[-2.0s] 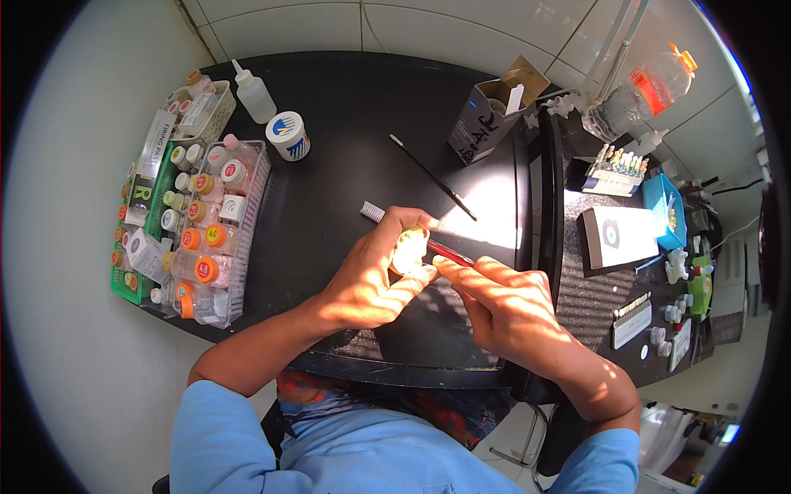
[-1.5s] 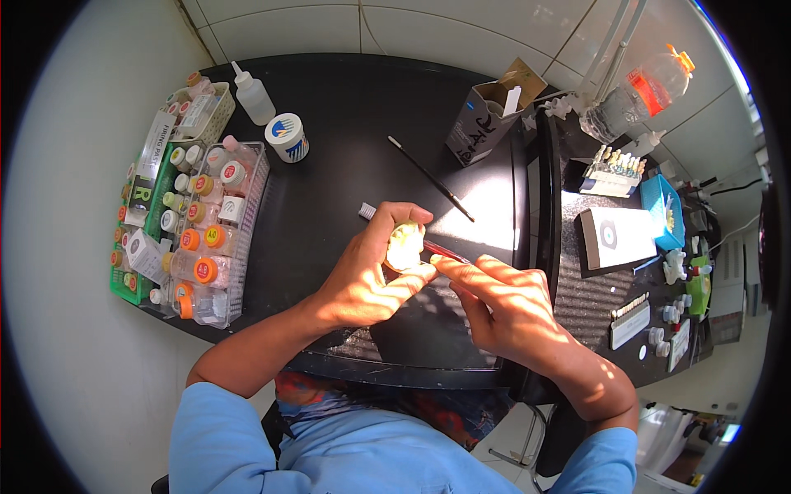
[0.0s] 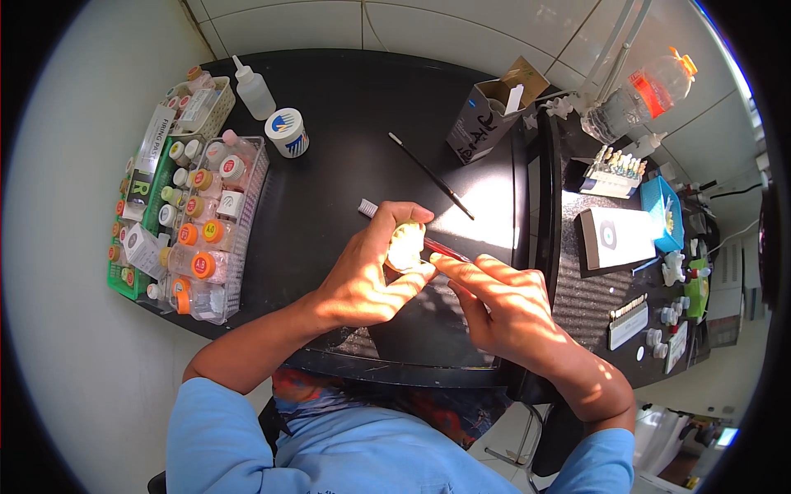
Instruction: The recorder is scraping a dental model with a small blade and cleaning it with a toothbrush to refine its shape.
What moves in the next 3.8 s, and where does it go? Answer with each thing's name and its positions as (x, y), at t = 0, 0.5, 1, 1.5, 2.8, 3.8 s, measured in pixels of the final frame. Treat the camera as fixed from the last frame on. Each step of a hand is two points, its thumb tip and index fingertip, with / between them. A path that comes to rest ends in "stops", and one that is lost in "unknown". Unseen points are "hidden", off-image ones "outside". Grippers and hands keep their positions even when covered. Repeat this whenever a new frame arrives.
yellow dental model: (405, 247) (407, 247) (408, 249) (414, 251) (339, 200) (342, 185)
red and clear toothbrush: (429, 243) (429, 243) (429, 243) (429, 243) (429, 243) (403, 225)
small metal scalpel blade: hidden hidden hidden (433, 263) hidden (444, 243)
left hand: (425, 271)/(421, 218) (425, 272)/(423, 218) (417, 276)/(426, 220) (425, 283)/(436, 221) (357, 237)/(361, 167) (369, 222)/(370, 157)
right hand: (459, 287)/(441, 257) (462, 291)/(444, 259) (459, 293)/(441, 260) (461, 281)/(444, 264) (459, 250)/(447, 217) (445, 258)/(441, 244)

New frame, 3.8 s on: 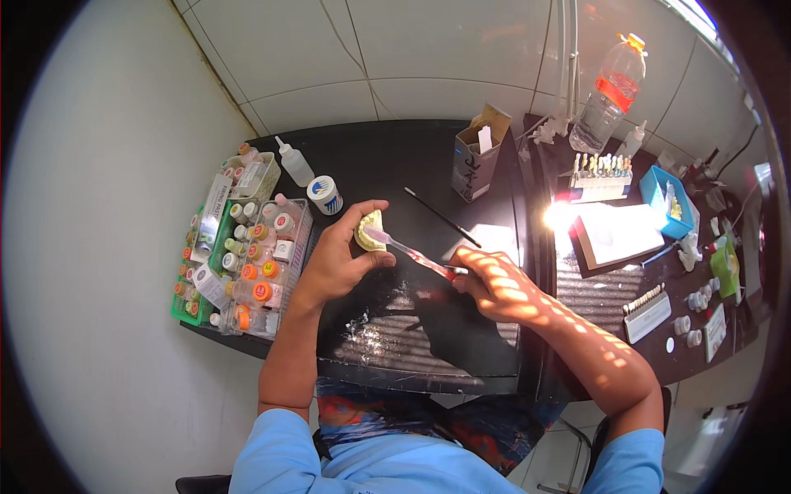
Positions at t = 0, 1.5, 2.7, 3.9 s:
yellow dental model: (368, 231) (351, 212) (411, 262) (412, 263)
red and clear toothbrush: (417, 256) (441, 237) (441, 253) (441, 253)
small metal scalpel blade: (456, 269) (484, 251) (453, 252) (444, 277)
left hand: (392, 258)/(387, 207) (381, 238)/(364, 189) (431, 288)/(428, 238) (430, 283)/(423, 241)
right hand: (458, 282)/(454, 271) (481, 262)/(477, 253) (470, 268)/(465, 256) (463, 287)/(454, 273)

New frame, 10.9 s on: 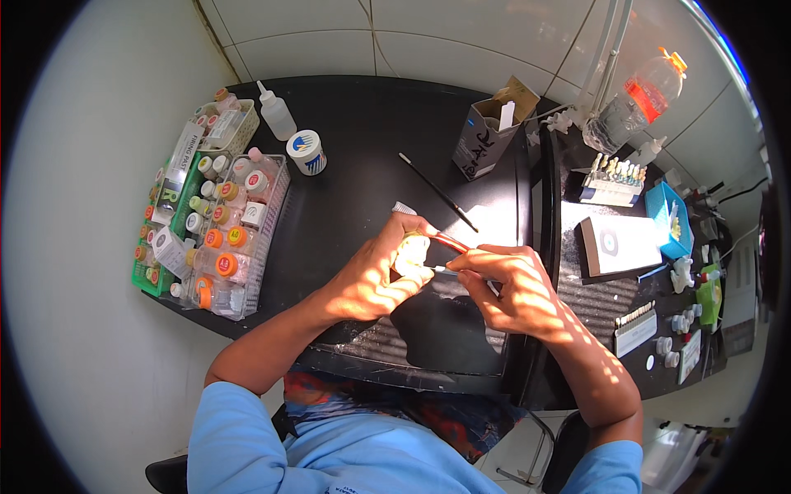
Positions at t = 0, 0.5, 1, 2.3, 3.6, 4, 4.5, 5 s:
yellow dental model: (412, 253) (409, 248) (408, 248) (406, 245) (406, 243) (406, 253) (402, 277) (395, 271)
small metal scalpel blade: (446, 269) (443, 266) (441, 266) (438, 265) (441, 262) (485, 223) (472, 208) (471, 209)
left hand: (418, 280)/(426, 231) (423, 268)/(421, 223) (422, 269)/(419, 225) (424, 268)/(418, 220) (426, 268)/(417, 220) (425, 282)/(419, 230) (414, 311)/(425, 259) (405, 304)/(416, 254)
right hand: (468, 280)/(458, 269) (464, 279)/(456, 265) (462, 285)/(452, 265) (459, 294)/(450, 262) (462, 289)/(453, 261) (486, 232)/(483, 229) (483, 218)/(471, 224) (482, 230)/(482, 219)

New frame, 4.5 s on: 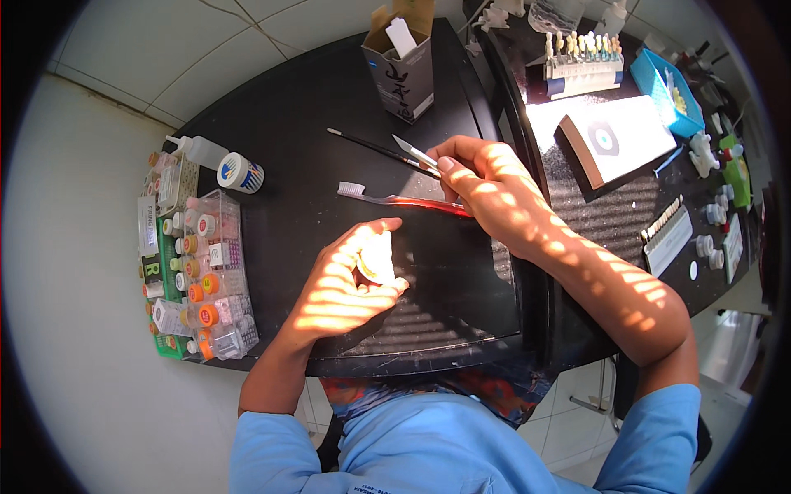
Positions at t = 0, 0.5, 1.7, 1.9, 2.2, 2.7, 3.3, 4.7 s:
yellow dental model: (376, 258) (370, 253) (323, 207) (323, 210) (331, 211) (327, 206) (327, 212) (330, 231)
red and clear toothbrush: (408, 200) (408, 200) (386, 179) (384, 178) (377, 194) (386, 208) (379, 192) (383, 203)
small metal scalpel blade: (421, 156) (418, 159) (445, 169) (447, 175) (446, 194) (440, 204) (457, 202) (458, 210)
left hand: (401, 290)/(395, 230) (392, 283)/(386, 227) (361, 224)/(329, 172) (361, 228)/(332, 173) (366, 226)/(337, 174) (361, 224)/(334, 169) (361, 229)/(336, 174) (339, 266)/(367, 202)
right hand: (436, 164)/(429, 173) (440, 177)/(437, 165) (435, 186)/(438, 183) (426, 184)/(445, 191) (419, 199)/(447, 210) (424, 203)/(442, 206) (418, 195)/(440, 198) (424, 193)/(445, 190)

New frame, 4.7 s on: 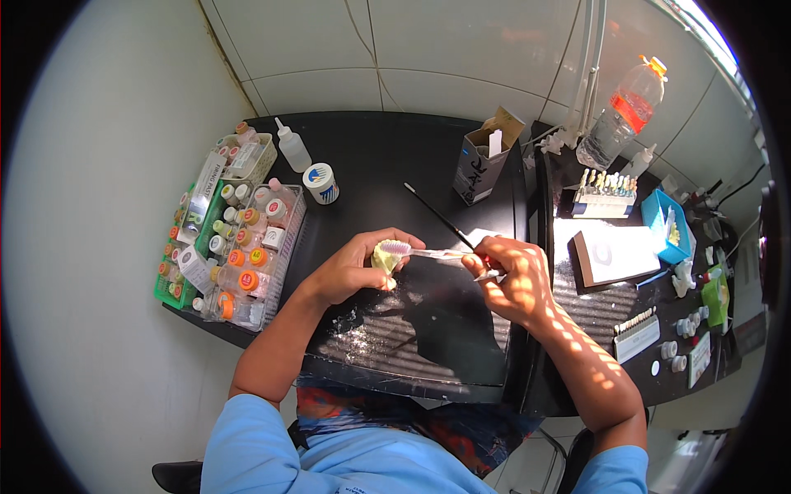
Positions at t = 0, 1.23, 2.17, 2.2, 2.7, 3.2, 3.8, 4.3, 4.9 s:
yellow dental model: (386, 258) (394, 245) (397, 247) (397, 246) (396, 247) (390, 237) (396, 238) (387, 229) (388, 227)
red and clear toothbrush: (435, 253) (434, 234) (433, 250) (433, 246) (430, 249) (453, 232) (433, 249) (439, 234) (441, 246)
small metal scalpel blade: (487, 275) (488, 268) (482, 272) (486, 271) (477, 270) (506, 265) (475, 271) (487, 268) (479, 268)
left hand: (385, 287)/(419, 248) (411, 276)/(418, 225) (411, 279)/(420, 223) (412, 280)/(421, 225) (415, 280)/(422, 227) (414, 270)/(416, 216) (420, 267)/(419, 218) (416, 246)/(396, 205) (415, 248)/(399, 205)

